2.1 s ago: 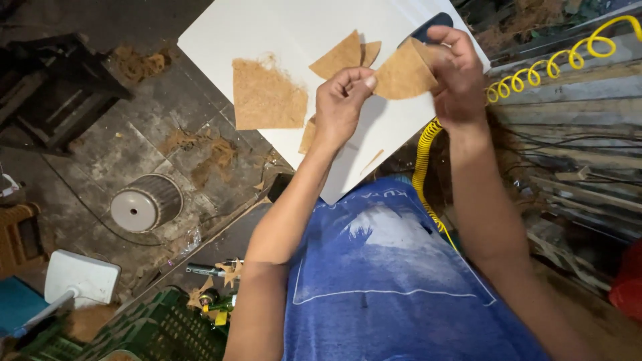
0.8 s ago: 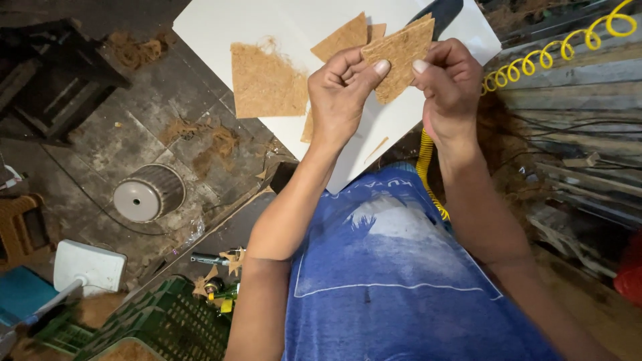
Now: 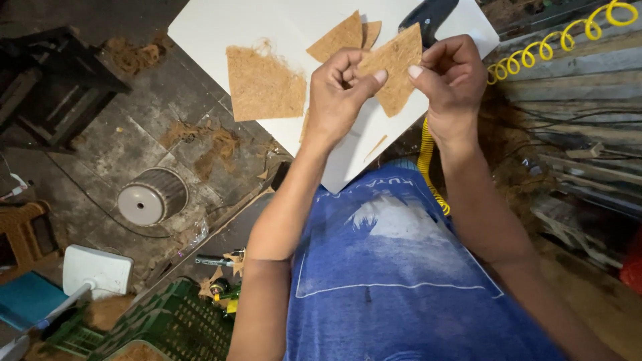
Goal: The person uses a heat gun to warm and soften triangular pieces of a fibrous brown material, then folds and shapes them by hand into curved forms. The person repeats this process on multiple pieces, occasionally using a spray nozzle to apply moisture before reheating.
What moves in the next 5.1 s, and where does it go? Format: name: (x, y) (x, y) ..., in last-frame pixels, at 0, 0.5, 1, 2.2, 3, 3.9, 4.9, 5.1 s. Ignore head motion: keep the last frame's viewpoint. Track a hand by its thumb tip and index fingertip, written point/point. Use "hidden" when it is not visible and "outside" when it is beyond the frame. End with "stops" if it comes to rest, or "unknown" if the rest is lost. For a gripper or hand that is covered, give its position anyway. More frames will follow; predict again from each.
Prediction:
fan-shaped folded brown fiber piece: (394, 67) (428, 10) outside outside outside outside outside outside
left hand: (383, 74)/(377, 60) (417, 23)/(405, 14) outside outside outside outside outside outside
right hand: (413, 70)/(431, 60) (497, 54)/(490, 34) outside outside outside outside outside outside

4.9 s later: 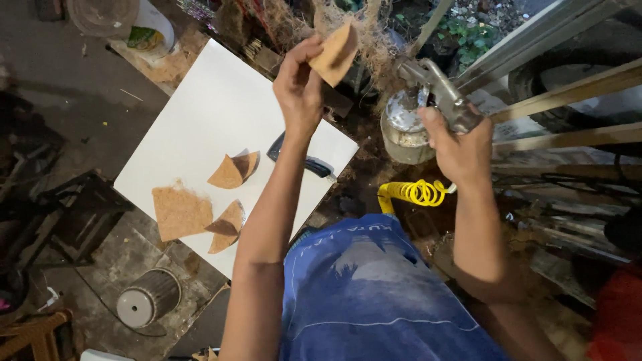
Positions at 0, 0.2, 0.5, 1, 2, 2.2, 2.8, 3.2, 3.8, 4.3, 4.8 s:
fan-shaped folded brown fiber piece: (335, 54) (341, 65) (349, 79) (347, 88) (237, 125) (219, 157) (209, 181) (198, 186) (189, 185) (189, 186) (171, 198)
metal spray gun with canister: (421, 110) (425, 116) (422, 117) (441, 92) (438, 12) (431, 17) hidden hidden hidden hidden hidden
black hair dryer: (296, 157) (296, 157) (296, 157) (296, 157) (296, 157) (296, 157) (284, 148) (262, 161) (181, 212) (183, 207) (164, 216)
left hand: (320, 61)/(319, 49) (339, 70)/(330, 64) (342, 85)/(341, 83) (331, 92)/(334, 81) (242, 140)/(235, 144) (224, 169)/(220, 168) (213, 193)/(208, 197) (200, 197)/(199, 195) (191, 197)/(190, 193) (192, 197)/(192, 194) (176, 205)/(173, 209)
right hand: (425, 111)/(428, 127) (441, 110)/(427, 119) (424, 111)/(432, 134) (467, 74)/(450, 97) (376, 95)/(375, 81) (362, 114)/(359, 98) (298, 176)/(300, 154) (287, 177)/(288, 171) (221, 227)/(223, 219) (225, 222)/(226, 215) (202, 235)/(217, 221)

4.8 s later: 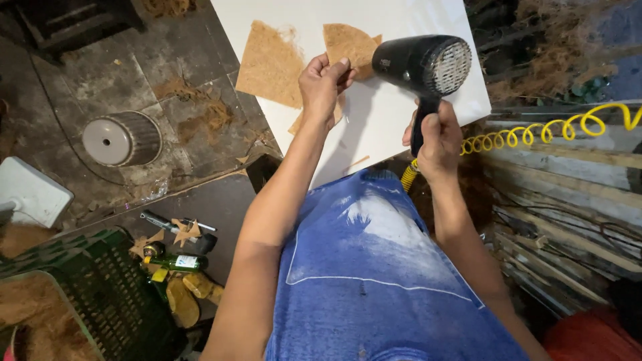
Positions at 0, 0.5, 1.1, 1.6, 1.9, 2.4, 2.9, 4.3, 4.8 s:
fan-shaped folded brown fiber piece: (348, 47) (344, 52) (359, 88) (368, 99) (367, 103) (365, 103) (366, 104) (368, 103) (340, 79)
black hair dryer: (422, 67) (424, 63) (454, 59) (444, 58) (438, 61) (438, 63) (438, 63) (438, 62) (464, 60)
left hand: (347, 60)/(340, 62) (340, 64)/(334, 67) (332, 92)/(350, 83) (360, 96)/(364, 100) (365, 101)/(365, 100) (365, 112)/(364, 102) (365, 110)/(363, 102) (358, 105)/(360, 103) (327, 96)/(330, 74)
right hand: (431, 115)/(417, 108) (434, 112)/(417, 105) (476, 106)/(445, 101) (471, 96)/(440, 97) (466, 98)/(436, 100) (467, 100)/(436, 102) (466, 99)/(436, 100) (465, 99)/(437, 101) (454, 94)/(455, 89)

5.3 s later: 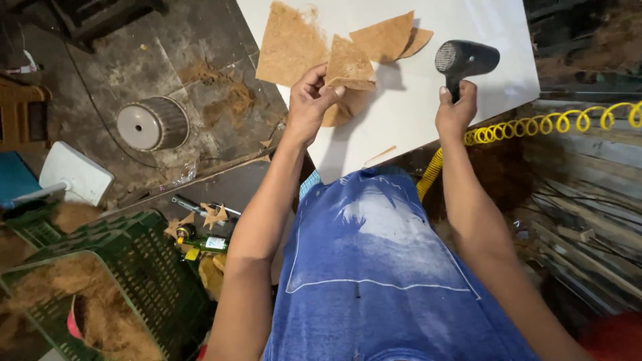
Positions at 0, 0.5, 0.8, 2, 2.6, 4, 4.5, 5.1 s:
fan-shaped folded brown fiber piece: (349, 66) (355, 82) (365, 88) (397, 68) (391, 69) (409, 82) (392, 84) (381, 91)
folded brown fiber piece with flaps: (343, 108) (343, 108) (342, 105) (340, 93) (353, 106) (337, 99) (348, 103) (352, 103)
left hand: (343, 89)/(337, 64) (347, 98)/(346, 76) (359, 98)/(360, 80) (332, 115)/(337, 108) (338, 118)/(351, 112) (326, 113)/(335, 106) (337, 115)/(349, 109) (350, 120)/(354, 115)
right hand: (446, 89)/(457, 84) (397, 118)/(405, 92) (368, 112)/(375, 96) (400, 93)/(424, 78) (396, 89)/(409, 78) (398, 106)/(406, 101) (388, 116)/(386, 104) (385, 111)/(381, 101)

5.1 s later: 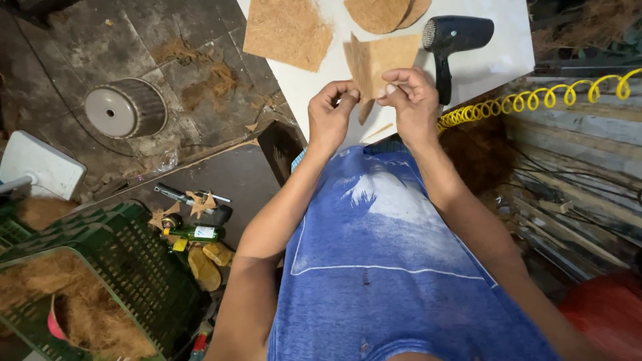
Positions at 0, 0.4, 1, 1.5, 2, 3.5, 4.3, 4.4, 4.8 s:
fan-shaped folded brown fiber piece: (387, 62) (406, 53) (397, 55) (391, 56) (389, 49) (395, 50) (396, 58) stops
folded brown fiber piece with flaps: (358, 75) (352, 68) (339, 52) (342, 50) (341, 45) (345, 46) (345, 48) stops
left hand: (354, 95)/(358, 89) (351, 91)/(354, 88) (352, 85)/(354, 83) (353, 85)/(354, 76) (353, 83)/(354, 76) (358, 82)/(353, 67) (355, 82)/(353, 67) stops
right hand: (391, 84)/(387, 74) (402, 83)/(419, 67) (386, 79)/(399, 74) (382, 78)/(389, 68) (386, 75)/(394, 64) (373, 81)/(384, 65) (372, 83)/(376, 72) (371, 86)/(377, 70) (372, 84)/(379, 68)

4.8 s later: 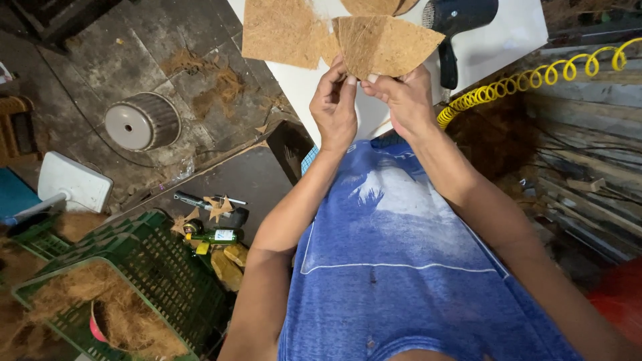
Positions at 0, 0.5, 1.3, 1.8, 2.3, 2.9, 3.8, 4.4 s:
fan-shaped folded brown fiber piece: (388, 45) (388, 45) (387, 53) (398, 56) (395, 101) (425, 112) (463, 136) (483, 136)
folded brown fiber piece with flaps: (332, 42) (332, 41) (333, 42) (340, 46) (358, 57) (382, 70) (394, 90) (396, 123)
left hand: (351, 80)/(346, 63) (357, 80)/(345, 65) (354, 80)/(346, 71) (359, 83)/(353, 79) (369, 103)/(358, 87) (376, 106)/(376, 101) outside (413, 112)/(418, 90)
right hand: (368, 76)/(374, 58) (368, 84)/(374, 62) (366, 82)/(373, 63) (372, 78)/(386, 94) (393, 73)/(390, 62) (413, 106)/(407, 69) (460, 116)/(436, 80) (461, 114)/(427, 88)

